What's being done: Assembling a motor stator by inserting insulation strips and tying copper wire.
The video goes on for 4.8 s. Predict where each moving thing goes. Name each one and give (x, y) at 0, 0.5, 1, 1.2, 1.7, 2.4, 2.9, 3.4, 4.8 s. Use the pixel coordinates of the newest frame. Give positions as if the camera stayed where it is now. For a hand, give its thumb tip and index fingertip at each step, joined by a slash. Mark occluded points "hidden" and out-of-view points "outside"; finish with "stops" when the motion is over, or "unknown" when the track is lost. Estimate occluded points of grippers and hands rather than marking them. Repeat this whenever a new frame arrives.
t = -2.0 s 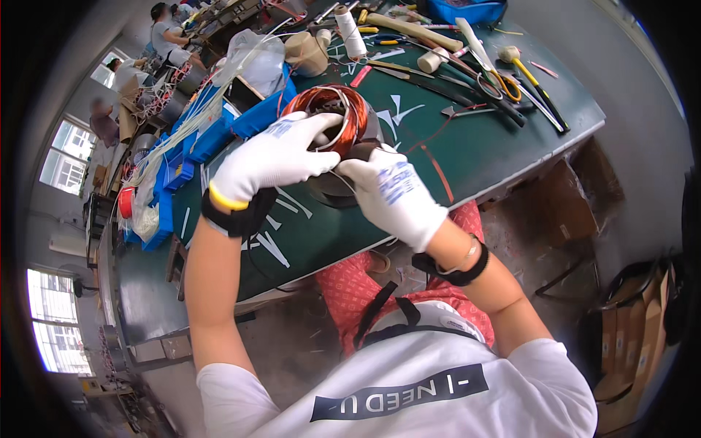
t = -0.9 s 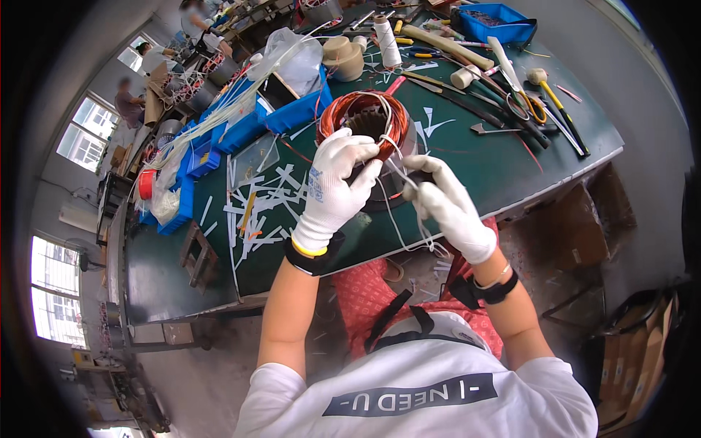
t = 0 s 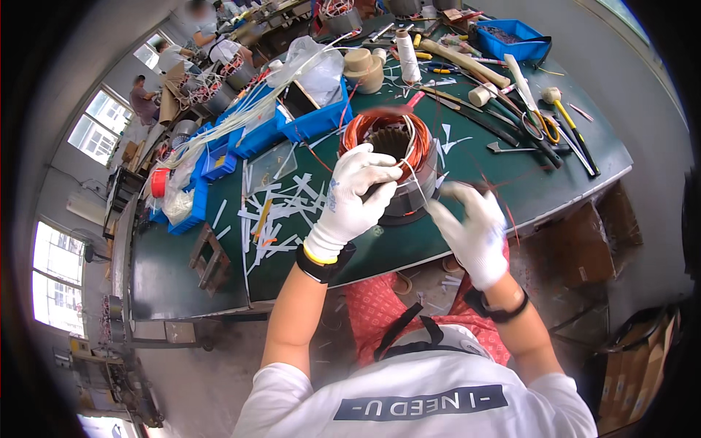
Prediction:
motor stator with copper windings: (392, 160) (384, 156) (389, 149) (398, 144) (392, 148) (394, 150) (395, 164) stops
white binding cord: (419, 191) (388, 235) (416, 230) (438, 214) (451, 241) (442, 236) (408, 225) (474, 265) (434, 261)
left hand: (388, 185)/(395, 175) (403, 191)/(397, 183) (418, 185)/(415, 171) (420, 183)/(403, 151) (440, 166)/(433, 158) (435, 173)/(409, 146) (406, 183)/(393, 166) (386, 196)/(379, 171) (382, 196)/(376, 171)
right hand: (435, 211)/(445, 201) (413, 215)/(408, 218) (432, 205)/(424, 207) (468, 152)/(457, 164) (473, 124)/(463, 128) (465, 164)/(454, 174) (424, 288)/(410, 284) (614, 355)/(616, 348) (473, 101)/(467, 99)

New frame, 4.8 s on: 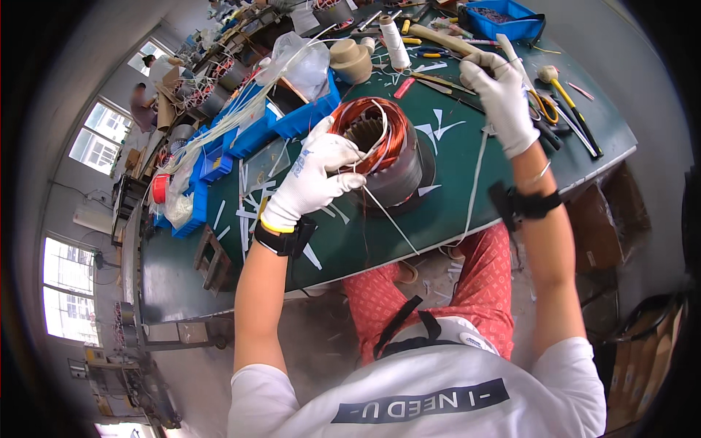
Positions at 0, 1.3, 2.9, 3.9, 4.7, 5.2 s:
white binding cord: (422, 250) (391, 227) (422, 214) (380, 198) (395, 231) (475, 232)
left hand: (365, 186)/(358, 161) (357, 177)/(359, 140) (362, 185)/(371, 164) (370, 177)/(368, 171) (387, 175)/(375, 144) (381, 177)/(367, 153)
right hand: (450, 80)/(444, 79) (394, 194)/(382, 188) (473, 268)/(472, 258) (411, 185)/(394, 200) (398, 204)/(385, 209) (565, 326)/(565, 327)

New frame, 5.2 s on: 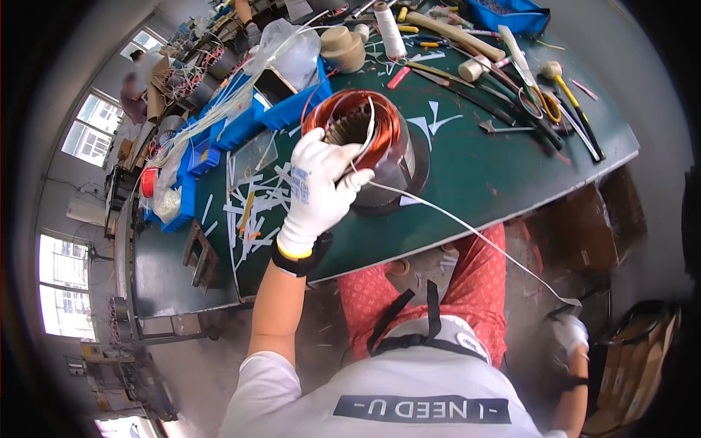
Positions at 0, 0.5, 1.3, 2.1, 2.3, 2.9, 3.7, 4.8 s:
motor stator with copper windings: (366, 142) (356, 146) (345, 153) (347, 155) (351, 152) (342, 152) (338, 152) (335, 143)
white binding cord: (471, 228) (415, 261) (392, 232) (426, 194) (488, 209) (409, 229) (441, 189) (382, 222)
left hand: (375, 175)/(360, 149) (369, 176)/(357, 145) (350, 165)/(334, 109) (359, 180)/(351, 125) (367, 179)/(357, 124) (368, 176)/(359, 146) (358, 174)/(350, 149) (357, 173)/(353, 155)
right hand: (557, 328)/(558, 328) (394, 190)/(380, 179) (354, 134)/(337, 99) (545, 219)/(534, 197) (595, 288)/(598, 278) (377, 166)/(394, 166) (381, 147)/(364, 134) (350, 194)/(341, 196)

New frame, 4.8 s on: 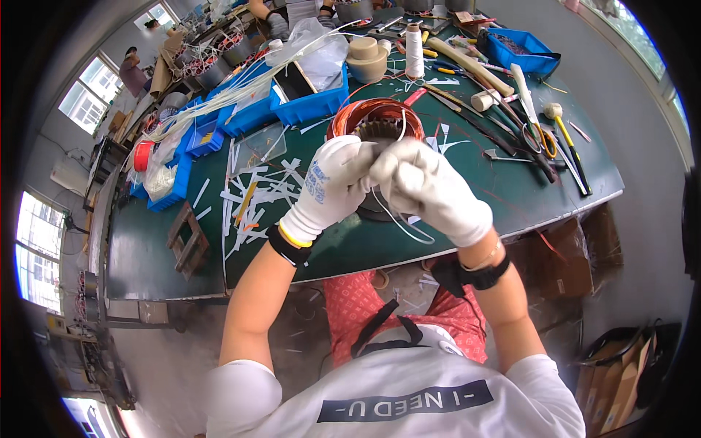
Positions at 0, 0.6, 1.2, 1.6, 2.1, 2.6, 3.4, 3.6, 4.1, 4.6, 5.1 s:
white binding cord: (405, 226) (388, 222) (405, 242) (408, 250) (410, 266) (407, 243) (429, 194) (469, 205) (426, 217) (402, 194) (392, 189)
left hand: (378, 177)/(380, 158) (377, 179)/(370, 155) (374, 200)/(371, 191) (323, 143)/(197, 136) (367, 196)/(376, 133) (360, 198)/(378, 134) (380, 174)/(382, 149) (386, 179)/(383, 149) (380, 173)/(387, 163) (382, 179)/(392, 172) (385, 185)/(387, 167)
right hand: (392, 192)/(376, 194) (469, 288)/(472, 281) (420, 147)/(427, 108) (466, 189)/(463, 165) (390, 198)/(382, 189) (409, 173)/(403, 164) (493, 209)/(484, 184) (577, 266)/(571, 254) (471, 240)/(475, 228) (428, 224)/(412, 222) (386, 220)/(377, 218)

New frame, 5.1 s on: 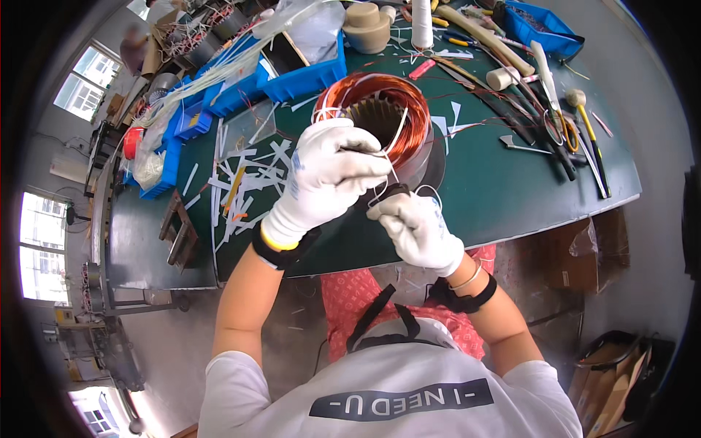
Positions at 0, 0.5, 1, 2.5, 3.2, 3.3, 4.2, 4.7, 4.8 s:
white binding cord: (394, 182) (459, 207) (416, 223) (392, 207) (446, 201) (435, 211) (389, 206) (374, 230) (374, 226)
left hand: (385, 178)/(387, 159) (391, 164)/(376, 144) (388, 165)/(379, 138) (388, 159)/(389, 98) (384, 159)/(394, 124) (384, 164)/(396, 144) (376, 167)/(389, 164) (409, 161)/(394, 130) (402, 161)/(389, 138)
right hand: (386, 216)/(376, 214) (538, 281)/(540, 283) (452, 196)/(443, 174) (427, 172)/(427, 156) (499, 251)/(498, 241) (463, 232)/(466, 216) (417, 155)/(403, 170) (390, 205)/(383, 202) (404, 217)/(393, 210)

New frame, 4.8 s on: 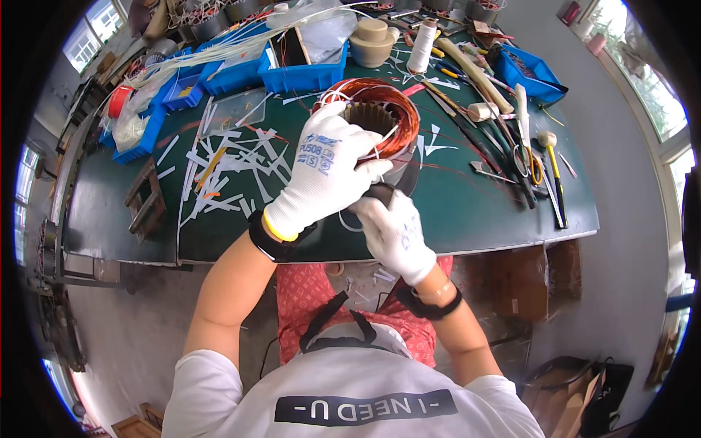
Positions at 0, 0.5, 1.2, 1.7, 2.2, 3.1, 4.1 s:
motor stator with copper windings: (370, 134) (375, 136) (373, 144) (370, 136) (383, 140) (379, 137) (373, 131)
white binding cord: (346, 223) (418, 232) (368, 237) (363, 240) (380, 227) (412, 228) (367, 213)
left hand: (384, 166)/(375, 144) (367, 174)/(373, 131) (330, 186)/(268, 67) (347, 178)/(376, 125) (379, 179)/(405, 83) (373, 155)/(377, 133) (377, 164)/(372, 139)
right hand: (374, 220)/(366, 211) (483, 284)/(491, 279) (437, 212)/(438, 188) (376, 180)/(373, 173) (428, 151)/(429, 142) (502, 289)/(499, 280) (395, 177)/(378, 176)

